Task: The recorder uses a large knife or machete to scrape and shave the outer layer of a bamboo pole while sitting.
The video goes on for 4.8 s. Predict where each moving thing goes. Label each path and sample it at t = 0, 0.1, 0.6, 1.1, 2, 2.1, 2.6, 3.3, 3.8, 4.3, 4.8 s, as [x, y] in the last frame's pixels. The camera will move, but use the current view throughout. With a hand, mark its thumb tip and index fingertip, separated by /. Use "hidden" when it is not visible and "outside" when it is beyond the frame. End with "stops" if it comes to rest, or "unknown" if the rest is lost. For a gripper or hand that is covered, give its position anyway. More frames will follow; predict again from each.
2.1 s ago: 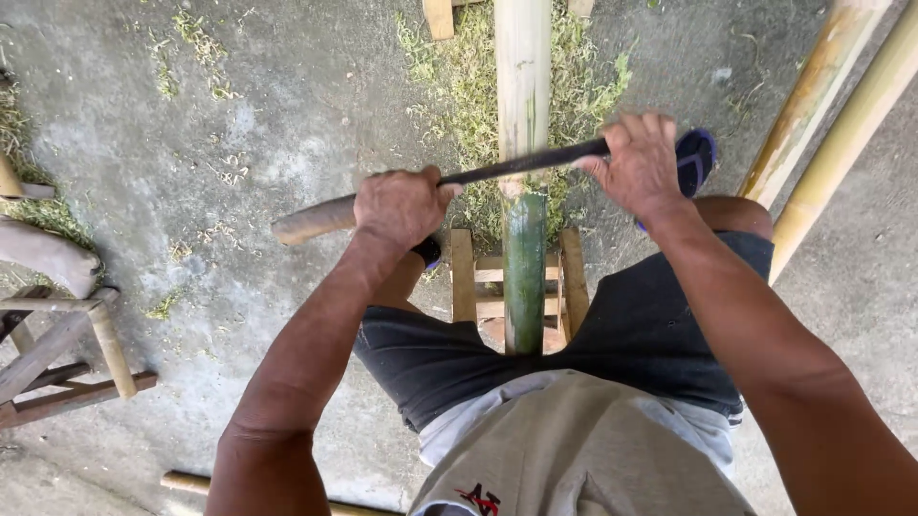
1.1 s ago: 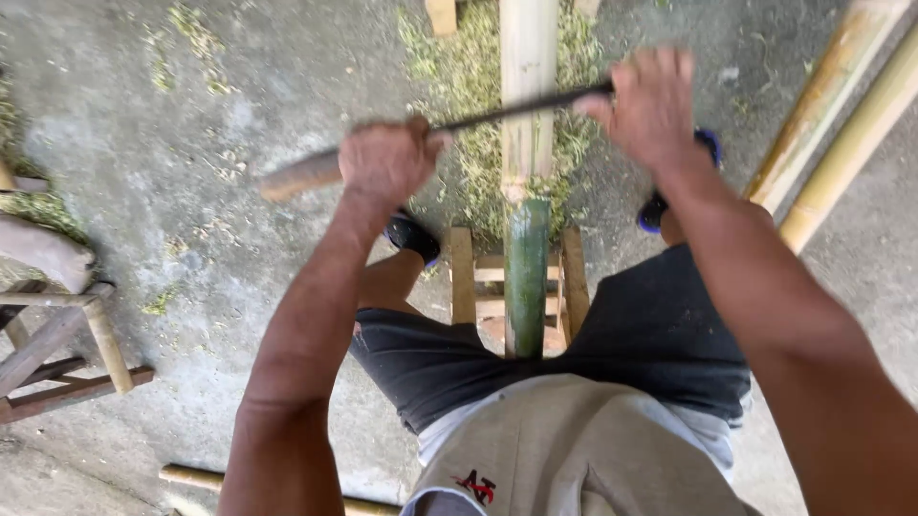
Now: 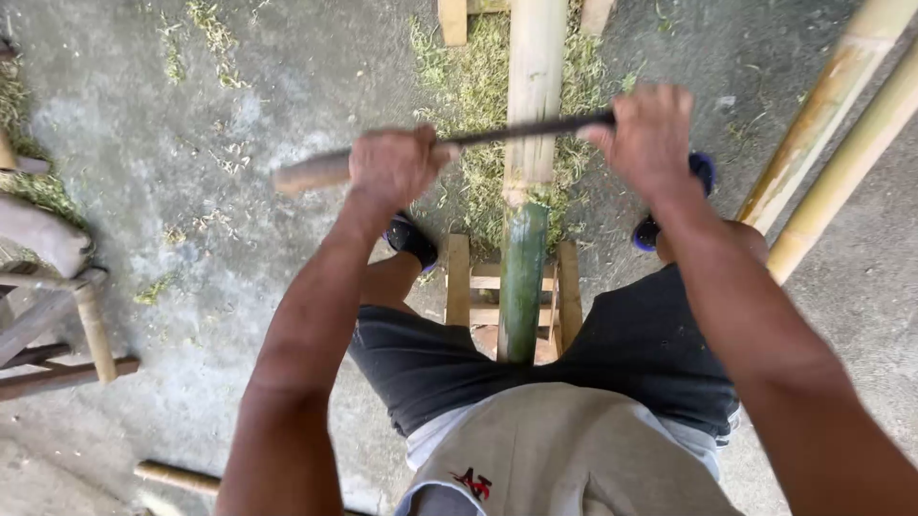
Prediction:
machete with wooden handle: [476, 138] [473, 96] [479, 169] [471, 172] [475, 156] [468, 101] [466, 91] [457, 107] [448, 114] [454, 101] [456, 85]
left hand: [458, 157]/[419, 165] [456, 116]/[416, 125] [458, 177]/[424, 189] [453, 182]/[416, 198] [461, 168]/[429, 175] [453, 119]/[419, 131] [452, 105]/[418, 122] [445, 118]/[413, 134] [431, 129]/[400, 141] [433, 117]/[401, 134] [439, 99]/[410, 110]
right hand: [580, 137]/[618, 126] [584, 89]/[628, 71] [578, 168]/[616, 146] [572, 167]/[608, 147] [581, 148]/[619, 136] [583, 83]/[621, 69] [579, 83]/[617, 66] [564, 102]/[606, 84] [561, 102]/[598, 80] [573, 80]/[606, 62] [568, 73]/[596, 54]

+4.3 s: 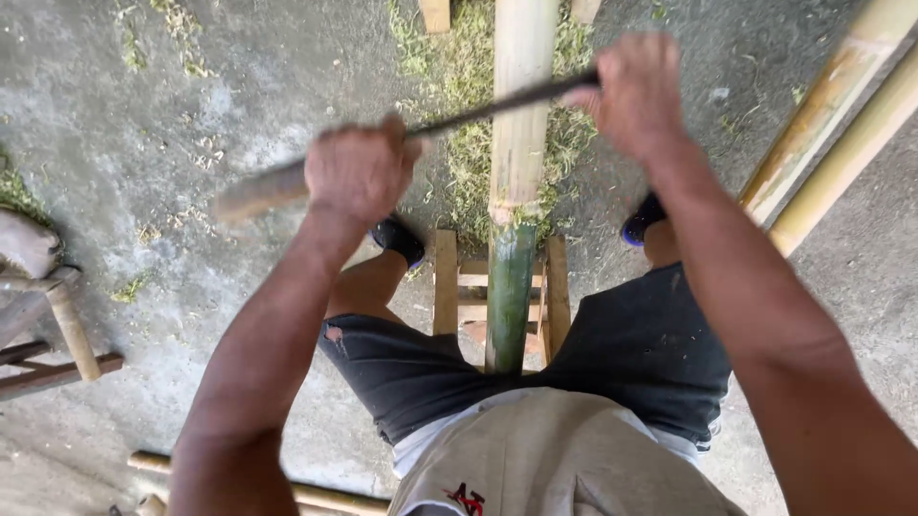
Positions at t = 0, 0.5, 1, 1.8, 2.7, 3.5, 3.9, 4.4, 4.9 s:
machete with wooden handle: [442, 125] [444, 109] [444, 63] [465, 171] [487, 179] [497, 162] [501, 190] [499, 151] [496, 182]
left hand: [419, 145]/[386, 160] [426, 128]/[396, 137] [424, 84]/[393, 94] [449, 185]/[427, 194] [468, 196]/[441, 203] [477, 177]/[467, 170] [470, 207]/[461, 193] [479, 177]/[459, 182] [472, 200]/[446, 204]
right hand: [565, 104]/[600, 85] [561, 97]/[591, 77] [571, 48]/[604, 32] [539, 212]/[603, 168] [482, 292]/[523, 260] [483, 294]/[521, 265] [483, 298]/[512, 270] [487, 303]/[523, 272] [579, 191]/[607, 133]

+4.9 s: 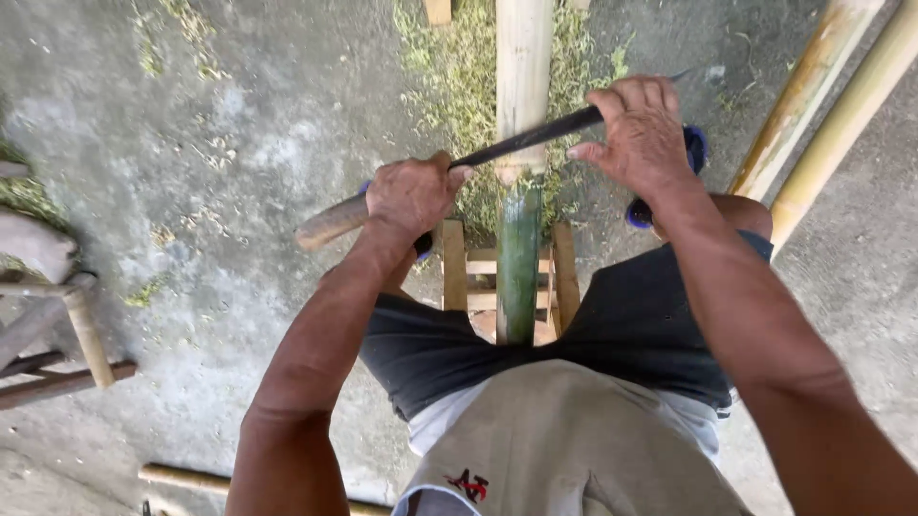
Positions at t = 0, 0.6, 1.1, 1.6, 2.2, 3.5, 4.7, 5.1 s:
machete with wooden handle: [491, 153] [482, 156] [481, 148] [489, 147] [475, 160] [488, 157] [505, 185] [513, 106]
left hand: [468, 171]/[443, 179] [464, 170]/[434, 177] [462, 164]/[429, 171] [462, 166]/[434, 172] [462, 173]/[438, 179] [469, 166]/[442, 174] [471, 207]/[452, 201] [475, 118]/[451, 135]
right hand: [571, 158]/[594, 101] [558, 157]/[596, 149] [560, 143]/[601, 144] [558, 145]/[598, 137] [558, 147]/[588, 135] [572, 154]/[606, 145] [588, 166]/[612, 146] [597, 92]/[629, 90]

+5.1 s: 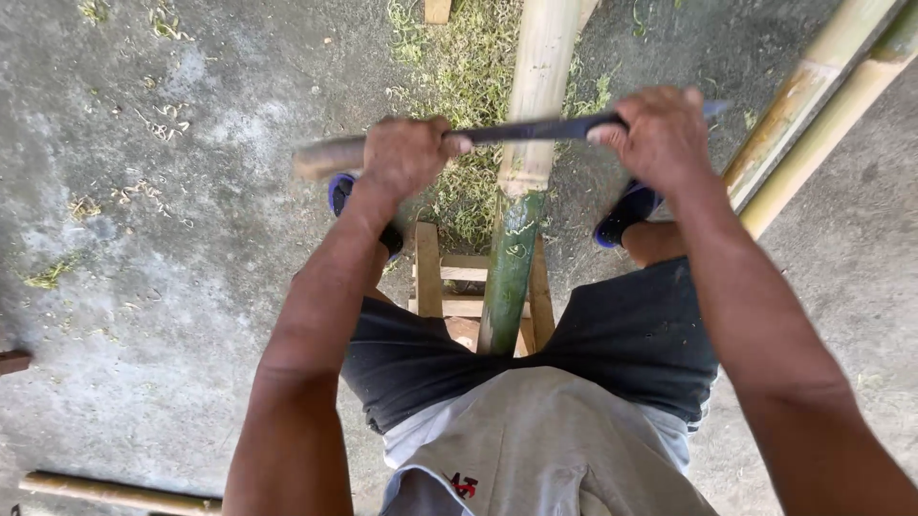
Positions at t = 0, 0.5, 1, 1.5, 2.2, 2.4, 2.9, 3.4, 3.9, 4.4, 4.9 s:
machete with wooden handle: [505, 133] [526, 71] [521, 176] [513, 82] [513, 75] [503, 165] [531, 88] [527, 164] [534, 112] [532, 133] [523, 185]
left hand: [469, 141]/[439, 152] [491, 89]/[457, 88] [487, 191]/[454, 195] [497, 86]/[458, 101] [496, 83]/[457, 91] [481, 165]/[447, 183] [486, 106]/[457, 114] [479, 170]/[447, 175] [484, 125]/[450, 137] [475, 144]/[445, 159] [479, 191]/[447, 184]
right hand: [587, 133]/[613, 134] [605, 79]/[640, 69] [584, 191]/[625, 176] [615, 85]/[648, 78] [617, 89]/[649, 73] [592, 179]/[625, 165] [609, 106]/[638, 65] [584, 176]/[622, 147] [600, 120]/[626, 84] [597, 146]/[623, 113] [586, 201]/[616, 171]

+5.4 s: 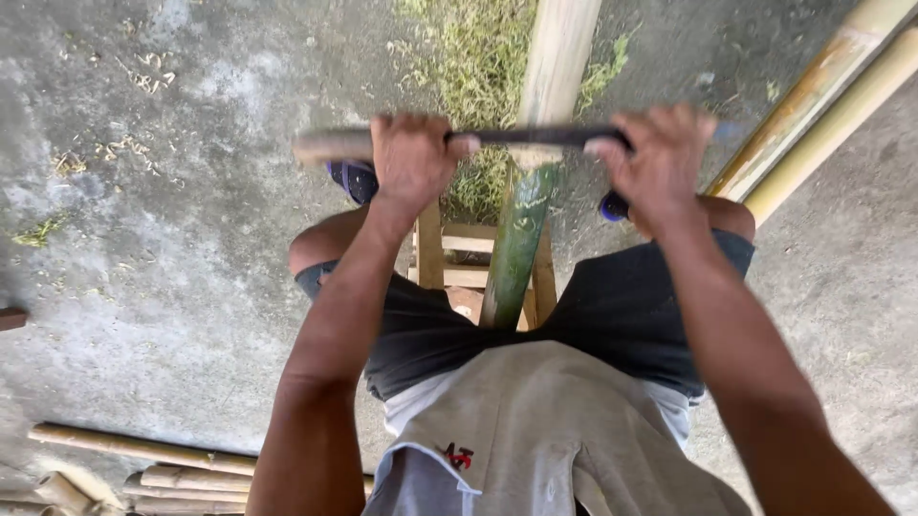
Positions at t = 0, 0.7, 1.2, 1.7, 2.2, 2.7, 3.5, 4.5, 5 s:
machete with wooden handle: [514, 136] [490, 165] [471, 143] [504, 125] [510, 171] [499, 111] [507, 145] [428, 129] [426, 134]
partly scraped green bamboo pole: [542, 132] [542, 132] [542, 132] [542, 132] [540, 156] [531, 153] [535, 162] [531, 172] [533, 164]
left hand: [475, 150]/[443, 155] [464, 177]/[426, 186] [474, 144]/[445, 154] [490, 150]/[463, 153] [482, 172]/[474, 165] [489, 135]/[462, 134] [490, 203]/[468, 212] [445, 154]/[443, 170] [442, 169]/[440, 188]
right hand: [598, 156]/[615, 134] [563, 173]/[571, 163] [555, 147]/[572, 149] [556, 201]/[602, 175] [480, 294]/[494, 271] [477, 297]/[488, 275] [474, 266]/[505, 234] [490, 289]/[496, 252] [490, 236]/[522, 205]

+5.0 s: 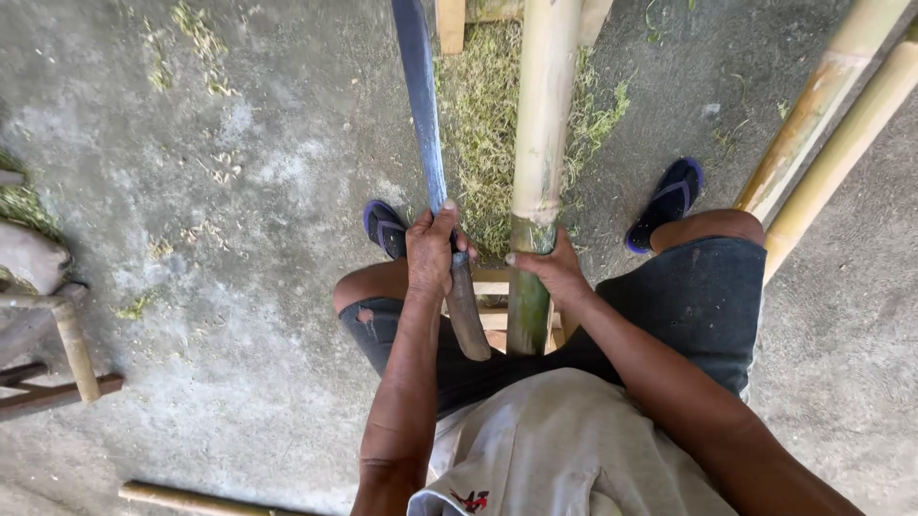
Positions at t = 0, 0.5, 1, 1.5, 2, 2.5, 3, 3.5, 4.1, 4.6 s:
machete with wooden handle: [432, 172] [442, 179] [448, 151] [523, 120] [533, 147] [539, 137] [549, 145] [548, 135] [556, 124] [554, 129]
left hand: [450, 202]/[452, 220] [466, 215]/[467, 226] [464, 184]/[470, 204] [484, 148]/[462, 171] [508, 161]/[469, 167] [504, 145]/[467, 156] [506, 162]/[476, 167] [508, 144]/[477, 161] [511, 137]/[486, 153] [507, 146]/[479, 162]
right hand: [508, 259]/[541, 223] [510, 256]/[545, 223] [510, 258]/[541, 229] [581, 139]/[598, 96] [628, 150]/[679, 146] [627, 147]/[671, 138] [621, 155]/[670, 135] [638, 142]/[681, 132] [642, 130]/[690, 113] [631, 127]/[666, 106]

